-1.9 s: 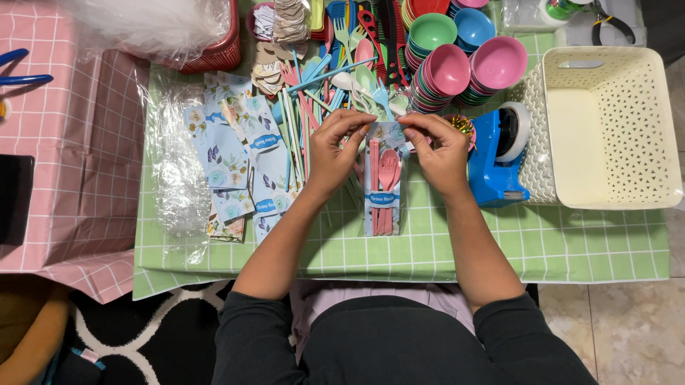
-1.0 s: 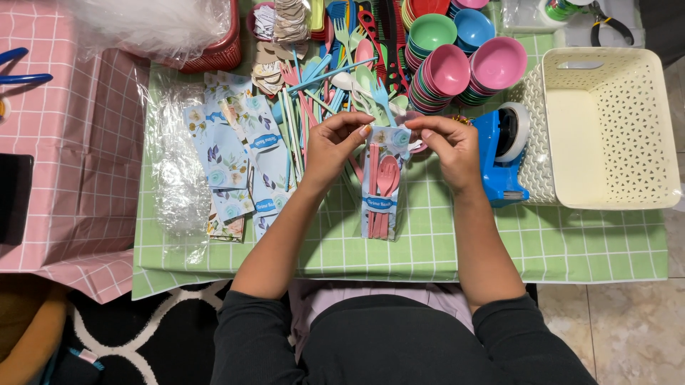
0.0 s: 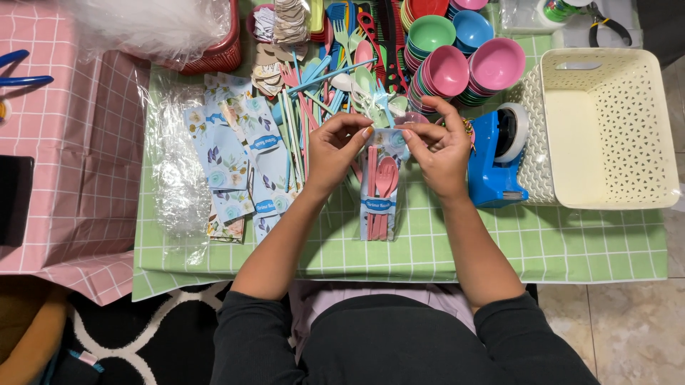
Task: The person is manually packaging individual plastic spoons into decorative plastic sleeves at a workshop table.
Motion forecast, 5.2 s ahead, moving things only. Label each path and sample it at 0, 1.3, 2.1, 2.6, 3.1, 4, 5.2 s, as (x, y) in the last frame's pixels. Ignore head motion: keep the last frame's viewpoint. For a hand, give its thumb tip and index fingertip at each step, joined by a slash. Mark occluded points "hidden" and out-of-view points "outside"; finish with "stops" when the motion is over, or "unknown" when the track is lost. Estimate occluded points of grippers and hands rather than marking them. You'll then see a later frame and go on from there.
floral sleeve packet of pink cutlery: (381, 184) (390, 185) (384, 187) (384, 185) (388, 184) (385, 176) (381, 164)
left hand: (371, 127)/(370, 120) (369, 130)/(356, 100) (368, 133)/(350, 101) (371, 128)/(368, 125) (376, 129)/(388, 122) (365, 125)/(372, 119) (364, 117)/(380, 113)
right hand: (405, 130)/(423, 97) (405, 137)/(411, 118) (406, 139)/(406, 132) (408, 138)/(409, 128) (408, 134)/(410, 123) (405, 129)/(403, 131) (368, 155)/(371, 128)

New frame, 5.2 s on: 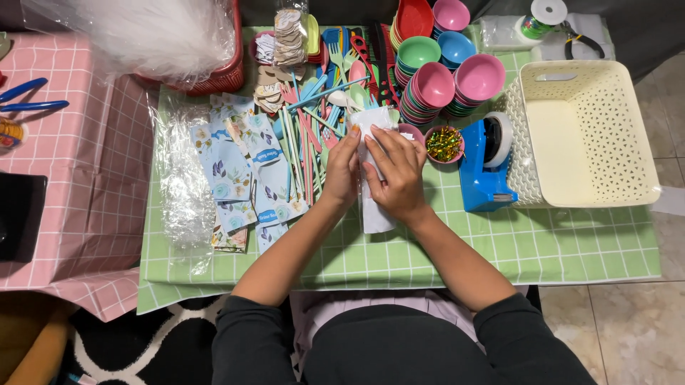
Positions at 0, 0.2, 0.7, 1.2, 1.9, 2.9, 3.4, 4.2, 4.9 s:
floral sleeve packet of pink cutlery: (375, 171) (372, 174) (372, 182) (387, 204) (385, 210) stops
left hand: (358, 128)/(372, 125) (360, 127)/(371, 134) (356, 145)/(359, 157) (385, 164)/(387, 169) (393, 167)/(406, 169) (396, 171)/(402, 177) stops
right hand: (362, 162)/(364, 138) (358, 163)/(364, 144) (360, 170)/(361, 157) (518, 175)/(509, 173) (513, 187)/(505, 188) (508, 178)/(504, 178) (509, 193)/(514, 176) (505, 198)/(513, 191) (504, 200)/(509, 187)

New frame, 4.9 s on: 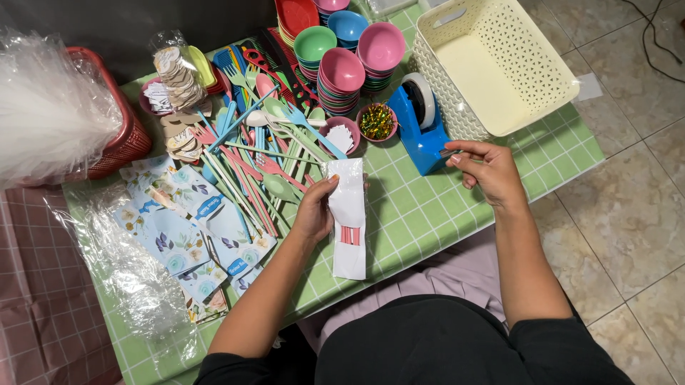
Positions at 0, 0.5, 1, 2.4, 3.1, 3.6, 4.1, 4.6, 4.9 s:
right hand: (451, 157)/(449, 143) (452, 159)/(451, 141) (449, 161)/(450, 138) (447, 158)/(446, 147) (448, 157)/(446, 147) (448, 158)/(446, 147) (446, 165)/(444, 147) (450, 178)/(448, 145) (462, 186)/(449, 147)

